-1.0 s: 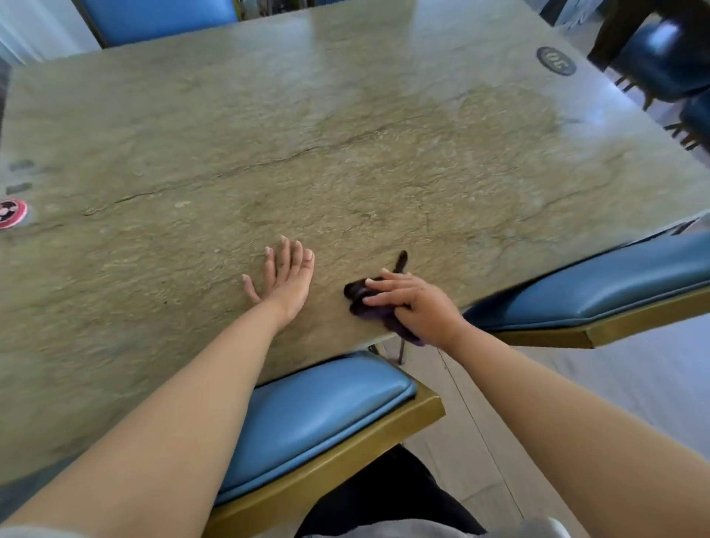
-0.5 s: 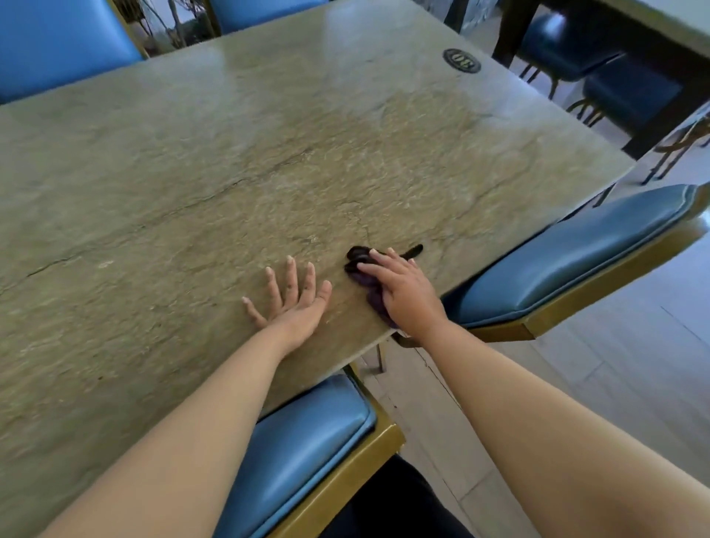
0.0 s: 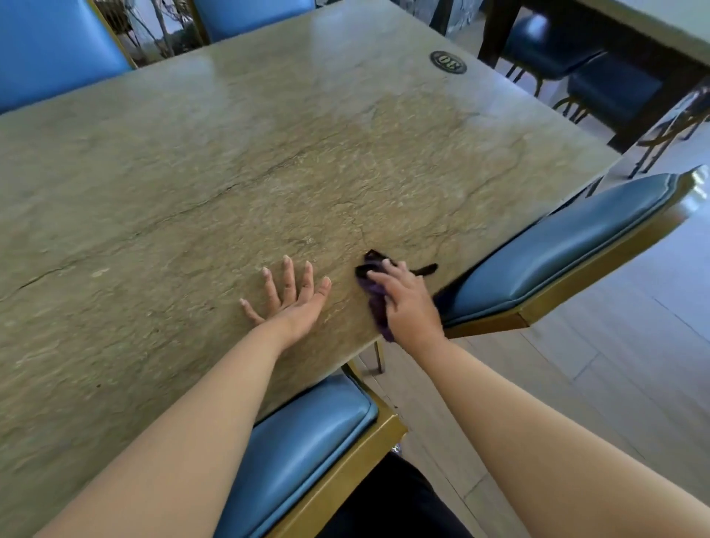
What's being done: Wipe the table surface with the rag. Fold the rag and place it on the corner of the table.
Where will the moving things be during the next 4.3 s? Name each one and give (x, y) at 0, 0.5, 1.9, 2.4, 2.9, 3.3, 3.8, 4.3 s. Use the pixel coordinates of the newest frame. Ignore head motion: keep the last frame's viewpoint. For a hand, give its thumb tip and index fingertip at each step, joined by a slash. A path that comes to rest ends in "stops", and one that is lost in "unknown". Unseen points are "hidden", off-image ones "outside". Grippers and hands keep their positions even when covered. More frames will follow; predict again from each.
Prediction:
purple rag: (378, 288) (414, 380) (701, 130) outside (612, 82) (605, 100) (582, 142) (580, 142)
left hand: (332, 281)/(313, 264) (329, 292)/(309, 280) (666, 90)/(630, 99) outside (613, 62)/(607, 65) (603, 83)/(610, 89) (568, 136)/(545, 122) (604, 173)/(557, 142)
right hand: (389, 292)/(370, 270) (415, 362)/(385, 352) outside outside (629, 54)/(626, 57) (607, 81)/(592, 93) (596, 120)/(572, 107) (601, 152)/(575, 127)

